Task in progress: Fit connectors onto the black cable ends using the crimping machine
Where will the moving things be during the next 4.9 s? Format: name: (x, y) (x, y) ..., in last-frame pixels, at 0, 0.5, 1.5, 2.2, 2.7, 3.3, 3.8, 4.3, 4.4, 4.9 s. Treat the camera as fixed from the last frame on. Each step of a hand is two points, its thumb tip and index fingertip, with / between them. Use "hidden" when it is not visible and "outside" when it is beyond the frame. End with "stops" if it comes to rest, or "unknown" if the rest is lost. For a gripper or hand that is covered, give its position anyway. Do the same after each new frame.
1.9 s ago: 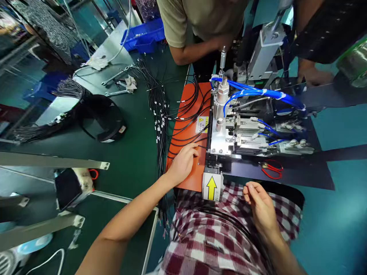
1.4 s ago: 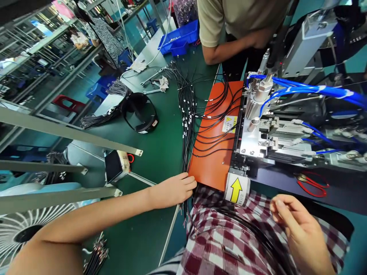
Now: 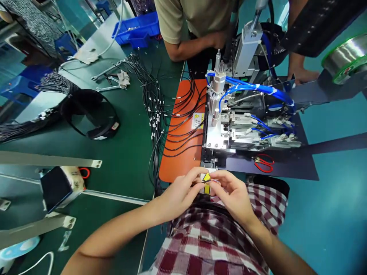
black cable with colored wire ends: (205, 180) (214, 172) (211, 169) (211, 170) (210, 171) (214, 172) stops
left hand: (204, 185)/(211, 174) (214, 172)/(221, 164) (214, 172)/(216, 169) (214, 172)/(214, 170) (214, 166)/(211, 170) (216, 170)/(213, 174) (217, 177)/(215, 177) (215, 169)/(213, 174) stops
right hand: (208, 181)/(207, 179) (224, 169)/(221, 172) (216, 174)/(217, 176) (215, 176)/(215, 179) (212, 175)/(214, 178) (220, 169)/(220, 174) (218, 171)/(221, 180) (220, 168)/(219, 173) (219, 169)/(219, 175) (217, 175)/(217, 179)

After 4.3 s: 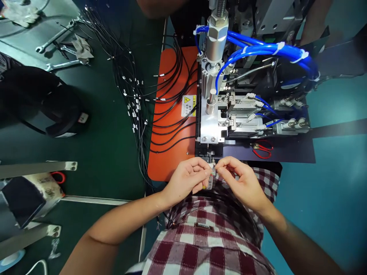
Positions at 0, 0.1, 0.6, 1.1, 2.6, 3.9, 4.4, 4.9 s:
black cable with colored wire ends: (211, 171) (211, 172) (211, 174) (213, 179) (210, 175) (209, 175) (213, 176) (209, 155)
left hand: (213, 169)/(210, 173) (213, 170)/(211, 173) (215, 172)/(210, 173) (217, 179)/(211, 178) (214, 173)/(209, 177) (214, 172)/(209, 176) (213, 177)/(214, 179) (204, 157)/(207, 159)
right hand: (218, 167)/(216, 171) (216, 168)/(217, 173) (215, 176)/(215, 178) (215, 174)/(217, 180) (215, 176)/(214, 178) (213, 176)/(213, 178) (216, 171)/(218, 178) (217, 153)/(220, 159)

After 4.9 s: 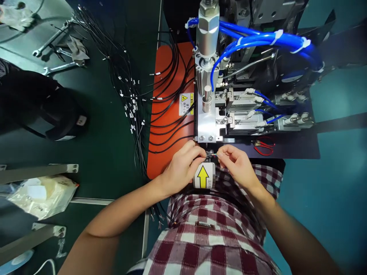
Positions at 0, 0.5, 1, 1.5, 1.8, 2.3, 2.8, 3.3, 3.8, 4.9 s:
right hand: (215, 152)/(219, 158) (214, 149)/(216, 155) (214, 150)/(215, 155) (215, 150)/(216, 155) (214, 150)/(216, 155) (215, 150)/(215, 155) (216, 150)/(216, 152) stops

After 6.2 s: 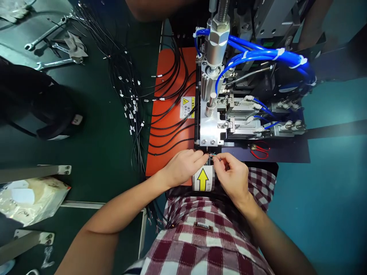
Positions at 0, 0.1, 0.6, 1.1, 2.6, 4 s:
black cable with colored wire ends: (209, 156) (208, 156) (209, 155) (209, 155) (177, 137) (166, 146)
left hand: (204, 160)/(207, 157) (203, 160)/(206, 156) (203, 161)/(206, 156) (203, 164)/(207, 157) (179, 155)/(180, 139) (201, 192)/(207, 184)
right hand: (215, 159)/(215, 161) (215, 157)/(215, 160) (216, 153)/(215, 155) (213, 152)/(214, 158) (246, 174)/(241, 175) (209, 184)/(207, 182)

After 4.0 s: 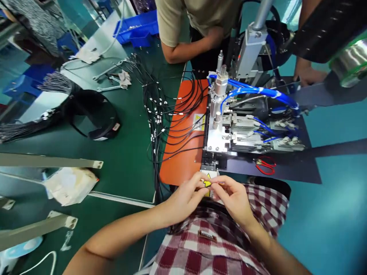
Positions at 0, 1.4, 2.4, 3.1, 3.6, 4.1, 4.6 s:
black cable with colored wire ends: (206, 183) (214, 177) (216, 173) (216, 175) (218, 176) (218, 178) (219, 184)
left hand: (206, 190)/(211, 185) (220, 177)/(213, 178) (219, 171)/(216, 174) (219, 174)/(216, 175) (220, 176)/(218, 177) (222, 176)/(217, 178) (223, 183)/(218, 187)
right hand: (213, 185)/(211, 184) (220, 179)/(219, 179) (224, 173)/(223, 175) (222, 179)/(223, 179) (226, 175)/(226, 179) (223, 175)/(222, 179) (223, 178)/(224, 185)

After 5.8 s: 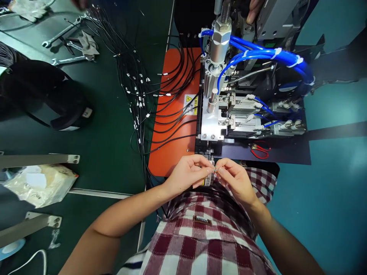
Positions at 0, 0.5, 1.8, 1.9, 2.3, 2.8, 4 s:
black cable with colored wire ends: (212, 170) (213, 169) (214, 179) (212, 174) (211, 172) (209, 169) (209, 166)
left hand: (216, 169)/(212, 170) (215, 168)/(211, 170) (218, 179)/(211, 180) (217, 174)/(209, 177) (216, 171)/(209, 173) (215, 168)/(208, 171) (214, 165)/(207, 169)
right hand: (218, 167)/(217, 172) (217, 168)/(217, 172) (217, 171)/(218, 177) (219, 165)/(219, 170) (214, 169)/(215, 174) (212, 167)/(214, 170) (214, 165)/(212, 163)

